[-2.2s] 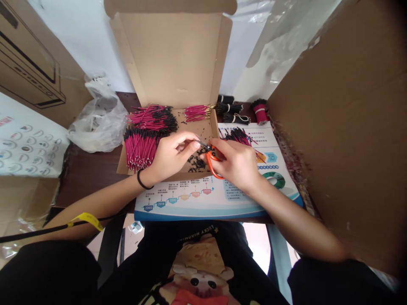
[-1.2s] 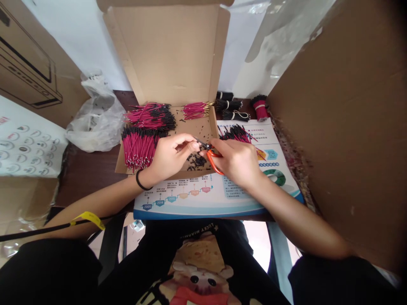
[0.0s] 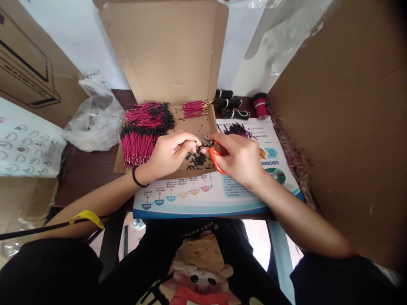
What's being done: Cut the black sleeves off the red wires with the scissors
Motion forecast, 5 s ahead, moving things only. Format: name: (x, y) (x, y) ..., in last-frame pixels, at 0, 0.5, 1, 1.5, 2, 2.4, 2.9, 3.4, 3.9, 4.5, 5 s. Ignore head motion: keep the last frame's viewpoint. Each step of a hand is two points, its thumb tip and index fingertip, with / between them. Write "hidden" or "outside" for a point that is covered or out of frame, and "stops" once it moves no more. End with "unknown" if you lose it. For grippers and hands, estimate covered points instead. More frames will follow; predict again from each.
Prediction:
left hand: (197, 141)/(199, 145) (198, 143)/(197, 150) (195, 141)/(195, 150) (195, 142)/(194, 149) (197, 141)/(196, 141) (196, 143)/(197, 143) (196, 134)/(198, 136) (192, 126)/(190, 137) (200, 139)/(201, 140) (200, 141)/(199, 143) (202, 142)/(199, 143)
right hand: (206, 147)/(210, 143) (204, 150)/(208, 147) (202, 151)/(207, 146) (199, 151)/(206, 147) (201, 149)/(207, 141) (202, 150)/(206, 144) (203, 146)/(208, 143) (198, 155)/(202, 145) (200, 153)/(205, 139) (203, 148)/(207, 141) (206, 149)/(208, 145)

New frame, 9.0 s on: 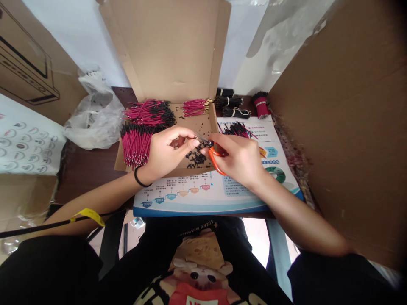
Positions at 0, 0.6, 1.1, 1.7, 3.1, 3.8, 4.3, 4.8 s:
left hand: (200, 140)/(194, 140) (201, 143)/(194, 140) (203, 143)/(196, 143) (202, 143)/(196, 143) (202, 142)/(198, 143) (198, 134)/(194, 138) (199, 141)/(199, 129) (204, 145)/(197, 149)
right hand: (205, 149)/(209, 143) (205, 149)/(207, 145) (207, 147)/(210, 144) (206, 149)/(208, 144) (208, 148)/(211, 146) (198, 154)/(204, 141) (200, 149)/(206, 139) (203, 151)/(206, 137)

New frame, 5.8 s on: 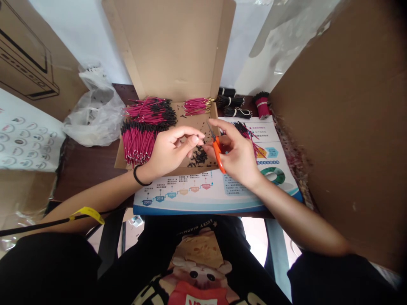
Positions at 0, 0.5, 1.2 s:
left hand: (201, 138)/(203, 138) (204, 140)/(200, 139) (202, 142)/(200, 145)
right hand: (207, 148)/(208, 124) (208, 147)/(209, 142) (209, 148)/(208, 143)

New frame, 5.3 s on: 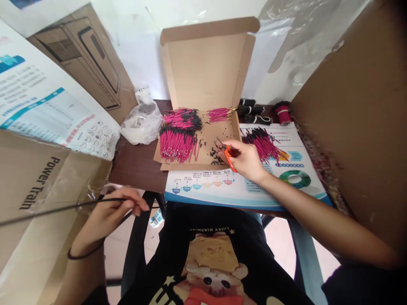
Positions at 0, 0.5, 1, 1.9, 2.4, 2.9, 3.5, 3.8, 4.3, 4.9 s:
black cable with yellow tag: (118, 199) (92, 167) (71, 140) (88, 125) (108, 136) (112, 141) (119, 152) stops
right hand: (219, 154)/(217, 146) (219, 154)/(216, 147) (219, 155)/(216, 147) (220, 152)/(219, 144) (219, 152)/(218, 145) (218, 153)/(217, 145) (220, 150)/(220, 138) (216, 153)/(221, 139) (223, 145)/(224, 137) (221, 148)/(222, 146)

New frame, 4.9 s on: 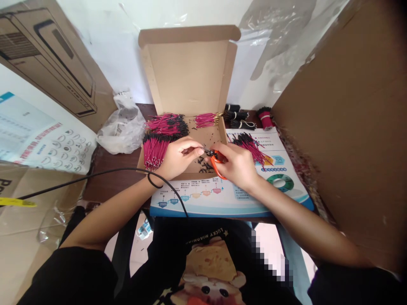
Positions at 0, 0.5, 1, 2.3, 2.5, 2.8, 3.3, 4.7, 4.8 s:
orange-handled scissors: (214, 159) (214, 160) (221, 153) (261, 135) (244, 145) (232, 150) (223, 158) stops
left hand: (206, 150)/(203, 151) (206, 152)/(202, 154) (202, 148)/(206, 146) (188, 138)/(190, 142) (186, 137)/(187, 142) (185, 139)/(187, 142) (190, 148)/(187, 149) stops
right hand: (208, 157)/(210, 154) (210, 156)/(209, 153) (212, 152)/(214, 145) (254, 134)/(252, 125) (247, 143)/(244, 141) (237, 147)/(233, 147) (225, 154)/(223, 152) stops

